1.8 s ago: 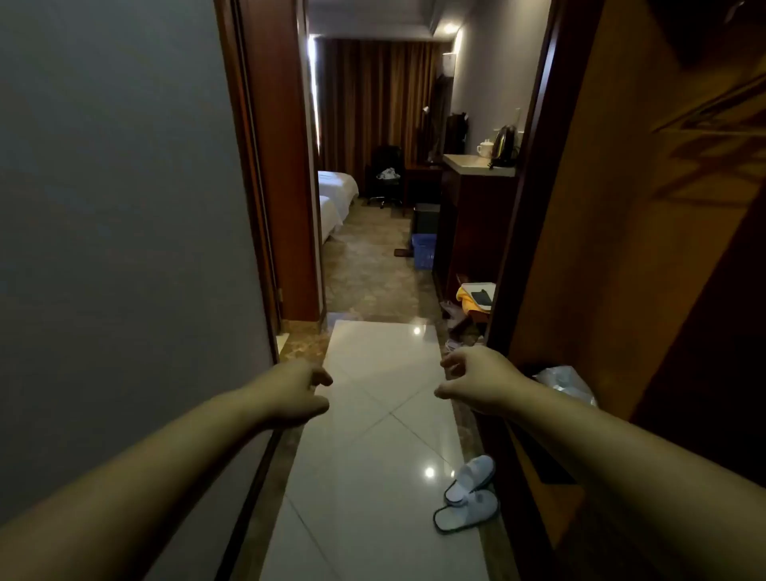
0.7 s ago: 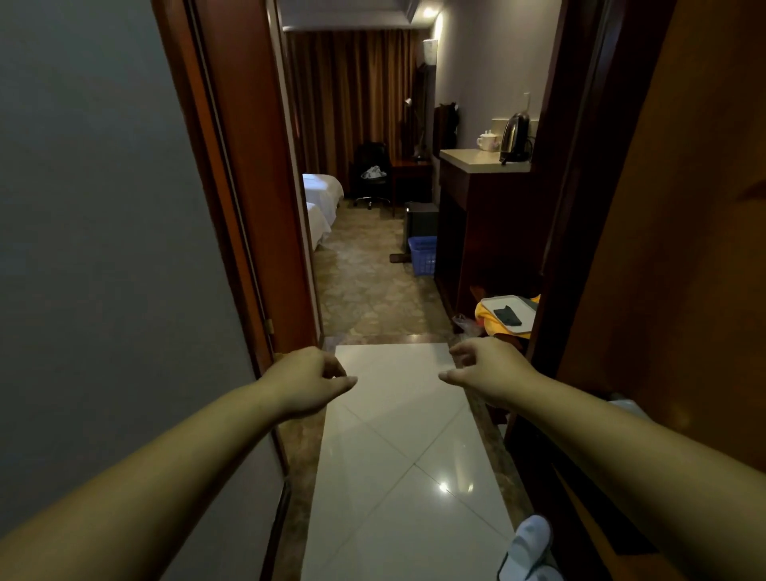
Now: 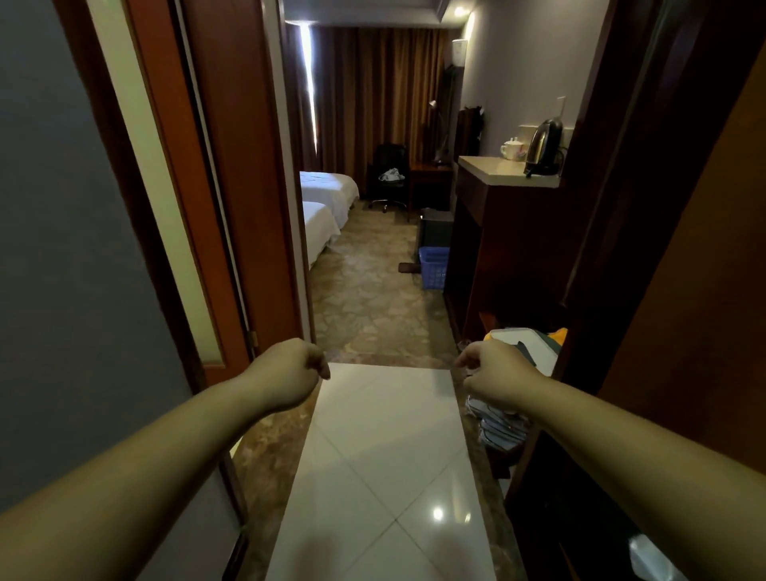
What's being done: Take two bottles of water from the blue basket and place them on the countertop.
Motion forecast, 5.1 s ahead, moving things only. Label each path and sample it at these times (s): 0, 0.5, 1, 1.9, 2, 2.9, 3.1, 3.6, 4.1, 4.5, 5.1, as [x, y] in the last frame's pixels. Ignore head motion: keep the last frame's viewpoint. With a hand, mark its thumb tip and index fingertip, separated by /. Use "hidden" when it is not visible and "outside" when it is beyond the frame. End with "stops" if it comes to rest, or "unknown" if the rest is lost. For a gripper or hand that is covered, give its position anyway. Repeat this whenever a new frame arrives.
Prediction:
left hand: [313, 369]/[331, 379] [314, 313]/[325, 314] [308, 274]/[319, 271] [359, 237]/[357, 235] [364, 238]/[362, 234] [356, 211]/[358, 206] [355, 209]/[356, 197] [360, 203]/[364, 200] [367, 195]/[373, 192] [370, 193]/[373, 189] [363, 188]/[364, 187]
right hand: [466, 382]/[452, 361] [418, 323]/[417, 309] [391, 279]/[390, 269] [407, 246]/[407, 238] [410, 243]/[410, 236] [394, 215]/[395, 212] [391, 213]/[393, 209] [394, 212]/[396, 205] [411, 201]/[407, 198] [400, 198]/[400, 196] [388, 189]/[391, 190]

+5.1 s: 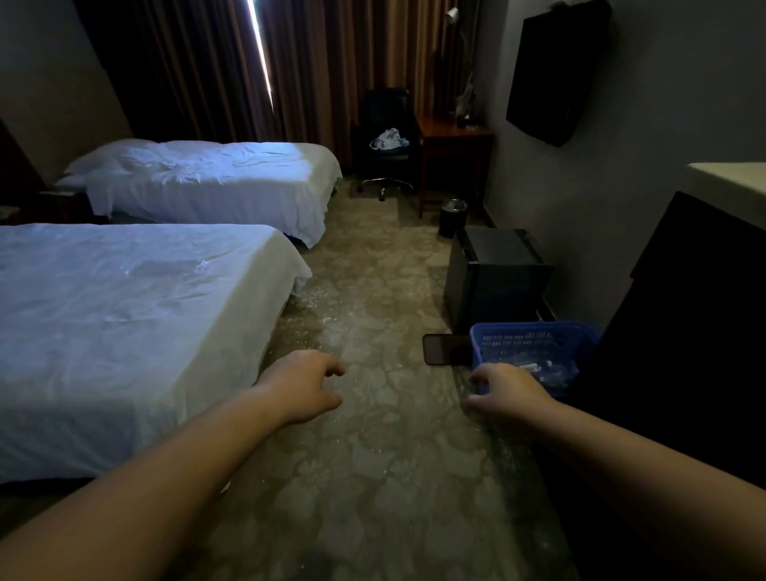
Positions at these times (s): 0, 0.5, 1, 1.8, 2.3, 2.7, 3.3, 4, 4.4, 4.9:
left hand: [343, 396]/[347, 363] [387, 289]/[392, 268] [434, 247]/[435, 226] [444, 218]/[447, 218] [491, 232]/[498, 233] [502, 237]/[510, 237] [490, 316]/[495, 318] [494, 356]/[497, 357] [500, 363]/[502, 363] [491, 361]/[496, 362]
right hand: [465, 395]/[469, 372] [480, 298]/[480, 290] [510, 259]/[508, 253] [494, 238]/[497, 238] [530, 257]/[536, 259] [526, 262]/[535, 265] [504, 341]/[509, 344] [502, 375]/[507, 379] [503, 382]/[504, 385] [494, 380]/[499, 385]

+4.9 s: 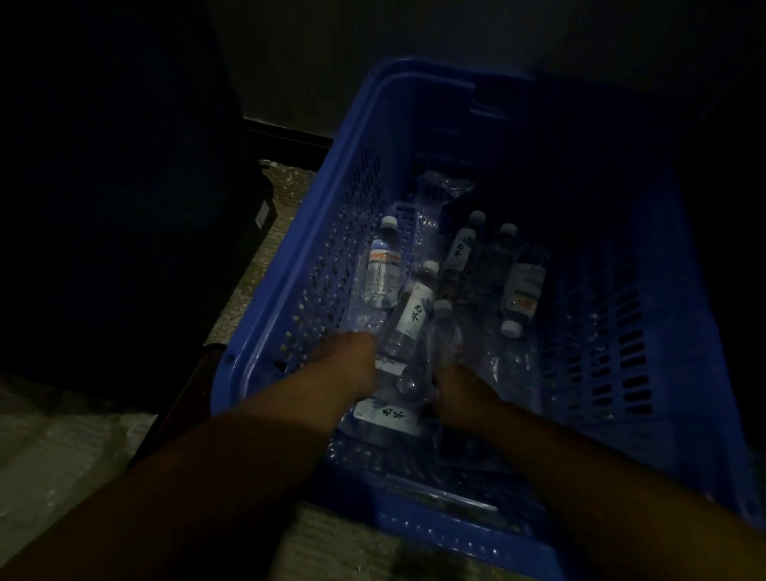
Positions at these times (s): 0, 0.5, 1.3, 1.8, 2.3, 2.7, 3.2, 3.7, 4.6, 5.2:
clear water bottle with white cap and teal label: [439, 371] [419, 336] [389, 307] [435, 275] hidden hidden hidden hidden hidden hidden
clear water bottle with white cap and blue label: [387, 420] [387, 420] [379, 419] [513, 284] hidden hidden hidden hidden hidden hidden
left hand: [365, 375]/[364, 357] [407, 378]/[399, 334] [400, 351]/[370, 321] [443, 239]/[462, 274] unknown
right hand: [418, 399]/[426, 386] [435, 325]/[448, 322] [416, 463]/[415, 457] [486, 311]/[495, 273] unknown

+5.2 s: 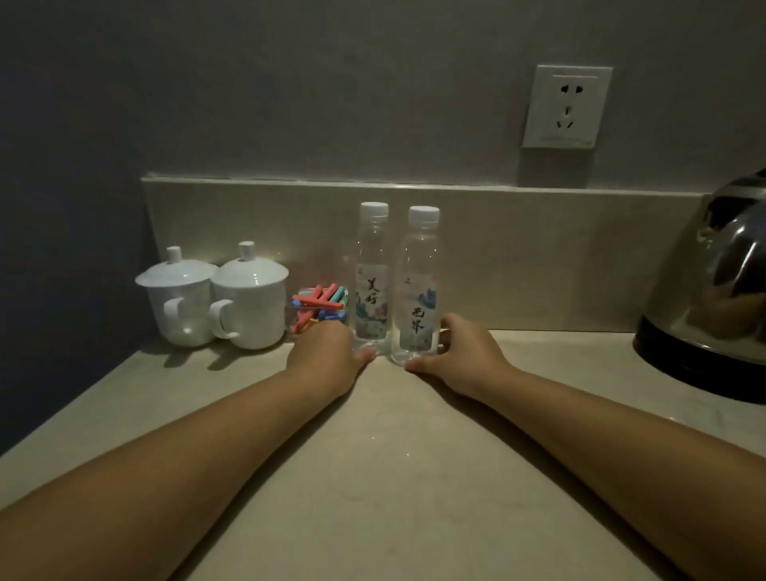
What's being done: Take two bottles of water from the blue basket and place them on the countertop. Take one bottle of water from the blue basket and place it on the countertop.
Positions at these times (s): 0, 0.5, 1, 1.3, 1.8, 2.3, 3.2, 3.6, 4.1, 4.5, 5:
left hand: [376, 346]/[352, 361] [356, 338]/[348, 343] [393, 303]/[349, 292] [387, 299]/[357, 285] [374, 300]/[362, 286] [374, 298]/[361, 281] [290, 375]/[308, 364] [101, 507]/[125, 482] unknown
right hand: [400, 364]/[422, 330] [399, 343]/[418, 321] [400, 344]/[425, 315] [402, 343]/[424, 313] [400, 342]/[421, 313] [399, 343]/[423, 315] [372, 380]/[372, 352] [234, 480]/[242, 428] unknown

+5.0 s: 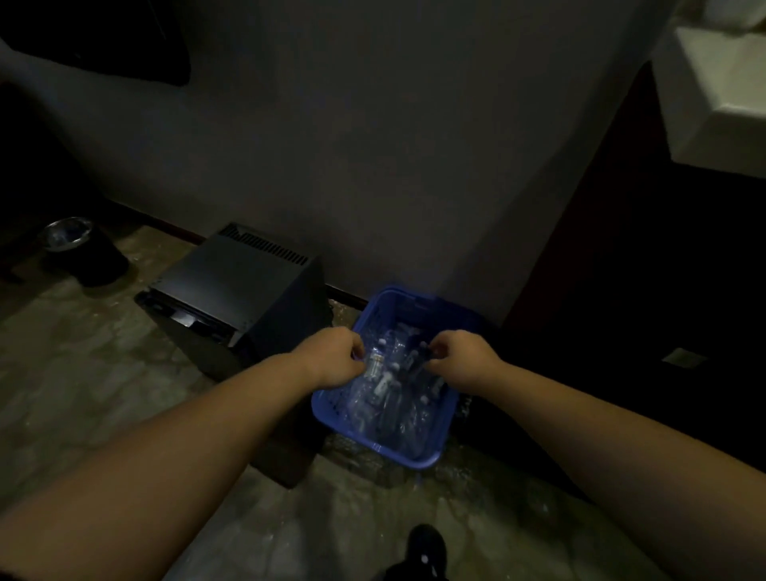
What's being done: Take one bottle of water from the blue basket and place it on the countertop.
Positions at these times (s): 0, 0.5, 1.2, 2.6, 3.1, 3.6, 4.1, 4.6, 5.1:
clear water bottle with white cap and blue label: [390, 411] [390, 411] [390, 411] [394, 296] outside outside outside outside outside
left hand: [366, 364]/[361, 356] [361, 382]/[359, 387] [384, 413]/[381, 411] [396, 333]/[397, 312] [592, 27]/outside outside outside outside outside
right hand: [424, 360]/[428, 347] [424, 379]/[429, 382] [393, 412]/[395, 413] [393, 310]/[400, 294] outside outside outside outside outside

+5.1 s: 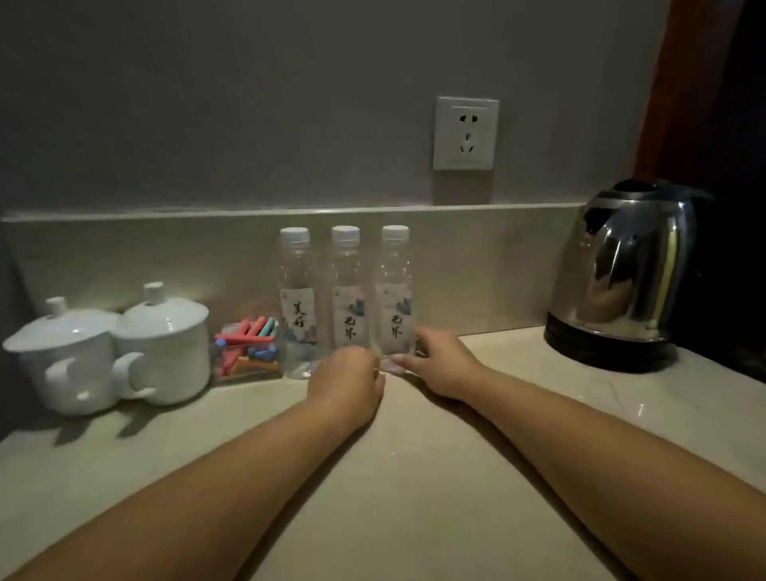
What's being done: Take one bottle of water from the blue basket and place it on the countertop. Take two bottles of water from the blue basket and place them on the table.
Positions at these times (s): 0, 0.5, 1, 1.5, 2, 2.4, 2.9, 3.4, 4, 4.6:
left hand: [383, 363]/[378, 364] [383, 364]/[382, 350] [378, 373]/[370, 367] [215, 447]/[208, 442] unknown
right hand: [391, 356]/[391, 339] [390, 349]/[400, 330] [392, 328]/[423, 294] [226, 456]/[215, 406] unknown

